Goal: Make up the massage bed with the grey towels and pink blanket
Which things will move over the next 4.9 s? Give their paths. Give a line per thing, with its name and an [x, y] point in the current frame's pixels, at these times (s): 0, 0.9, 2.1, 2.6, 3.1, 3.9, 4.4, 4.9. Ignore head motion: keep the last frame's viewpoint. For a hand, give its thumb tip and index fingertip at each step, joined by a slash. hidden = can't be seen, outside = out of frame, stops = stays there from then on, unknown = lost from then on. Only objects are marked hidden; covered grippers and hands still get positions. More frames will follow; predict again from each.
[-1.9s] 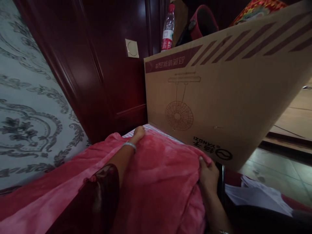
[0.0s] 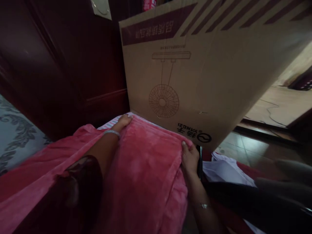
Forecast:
pink fleece blanket: hidden outside outside outside outside [111, 195] [126, 176] [132, 171]

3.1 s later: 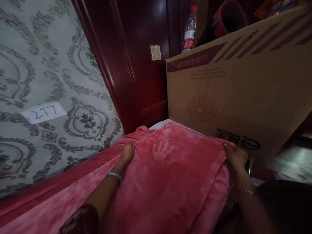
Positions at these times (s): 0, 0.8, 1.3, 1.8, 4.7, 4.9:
pink fleece blanket: [141, 189] [161, 170] [171, 160] [174, 158] outside outside
left hand: [134, 145]/[134, 148] [158, 128]/[156, 132] [163, 123]/[163, 124] [169, 122]/[168, 124] unknown

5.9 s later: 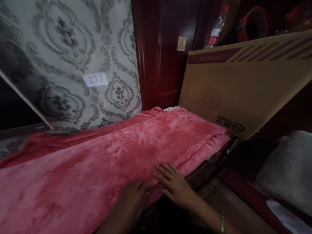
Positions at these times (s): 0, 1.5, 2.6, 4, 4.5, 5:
left hand: [142, 191]/[151, 183] [134, 181]/[141, 163] [102, 194]/[114, 174] [30, 177]/[34, 168] unknown
right hand: [159, 192]/[153, 174] [131, 195]/[120, 183] [98, 223]/[83, 216] unknown

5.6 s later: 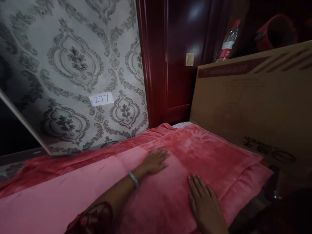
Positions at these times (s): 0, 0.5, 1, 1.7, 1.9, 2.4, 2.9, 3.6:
left hand: [167, 166]/[170, 156] [153, 146]/[152, 140] [180, 152]/[181, 145] [204, 151]/[203, 144] [180, 137]/[178, 133] [190, 133]/[187, 128] [191, 133]/[190, 129] [200, 130]/[196, 127]
right hand: [191, 195]/[187, 179] [197, 188]/[192, 172] [205, 182]/[204, 169] [210, 165]/[210, 155] [209, 167]/[209, 157] [218, 157]/[214, 149] [219, 153]/[219, 145] [218, 152]/[219, 144]

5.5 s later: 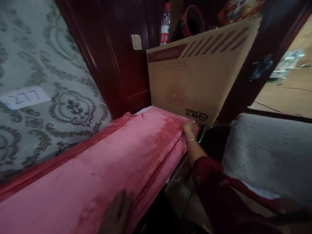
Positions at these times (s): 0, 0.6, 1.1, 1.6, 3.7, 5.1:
pink fleece blanket: [97, 175] [78, 192] [47, 218] outside [80, 207] [45, 227]

